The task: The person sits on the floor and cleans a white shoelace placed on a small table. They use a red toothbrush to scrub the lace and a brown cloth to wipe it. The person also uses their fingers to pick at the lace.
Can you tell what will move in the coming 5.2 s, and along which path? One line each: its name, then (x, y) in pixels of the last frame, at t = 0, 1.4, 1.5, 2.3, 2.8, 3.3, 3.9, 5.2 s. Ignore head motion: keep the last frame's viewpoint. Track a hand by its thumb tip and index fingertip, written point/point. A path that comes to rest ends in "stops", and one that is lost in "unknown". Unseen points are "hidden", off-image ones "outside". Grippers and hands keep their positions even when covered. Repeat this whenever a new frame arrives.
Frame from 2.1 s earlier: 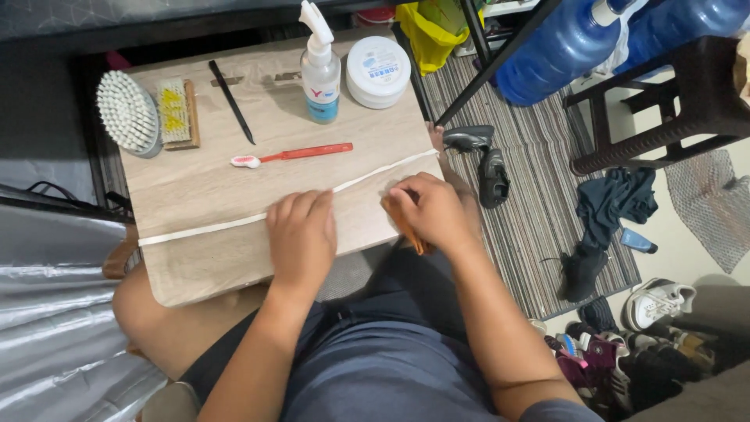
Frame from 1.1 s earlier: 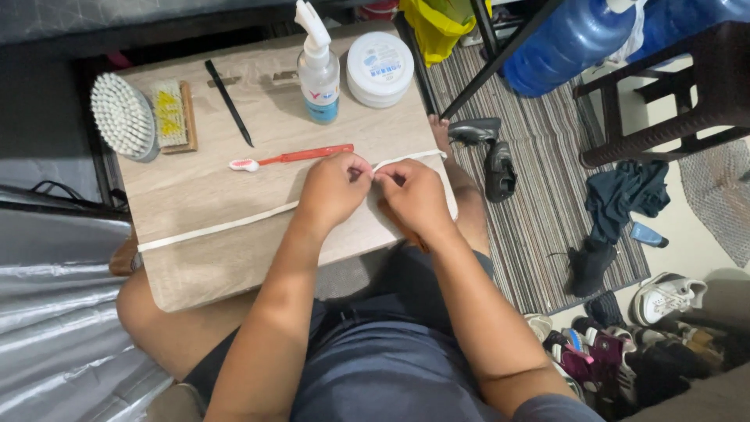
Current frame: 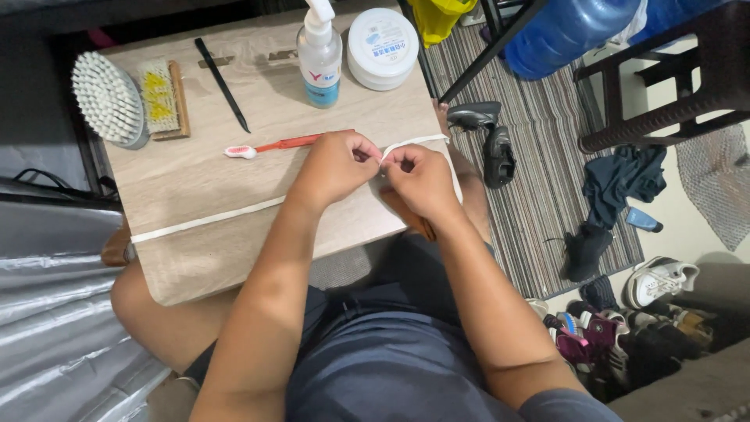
left hand: (377, 164)/(378, 159) (377, 165)/(381, 159) (377, 163)/(379, 159) (374, 162)/(375, 145) (373, 159)/(369, 144) (378, 160)/(371, 146) (377, 159)/(381, 157) (378, 152)/(383, 154)

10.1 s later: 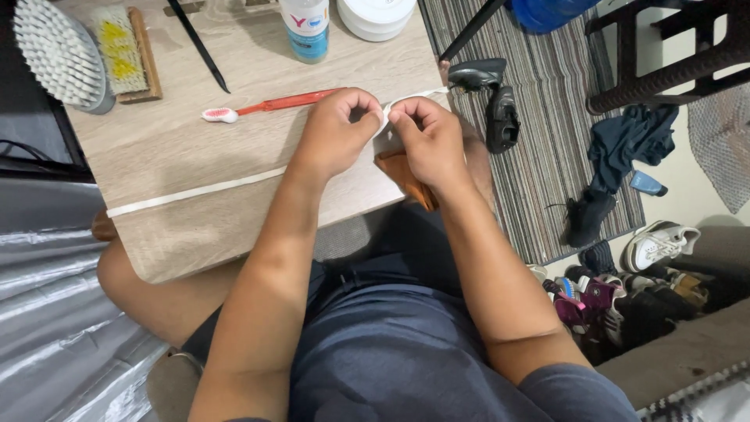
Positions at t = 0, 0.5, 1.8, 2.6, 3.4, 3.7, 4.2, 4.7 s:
white shoelace: (275, 172) (274, 174) (261, 177) (265, 177) (263, 178) (261, 176) (262, 175) (270, 174)
left hand: (376, 118)/(380, 118) (375, 116)/(382, 118) (375, 135)/(375, 131) (378, 125)/(380, 120) stops
right hand: (392, 116)/(387, 122) (394, 117)/(388, 123) (403, 109)/(399, 113) (375, 122)/(377, 123) (396, 110)/(392, 114) (388, 116)/(386, 121) (385, 120)/(384, 123) (395, 127)/(391, 127)

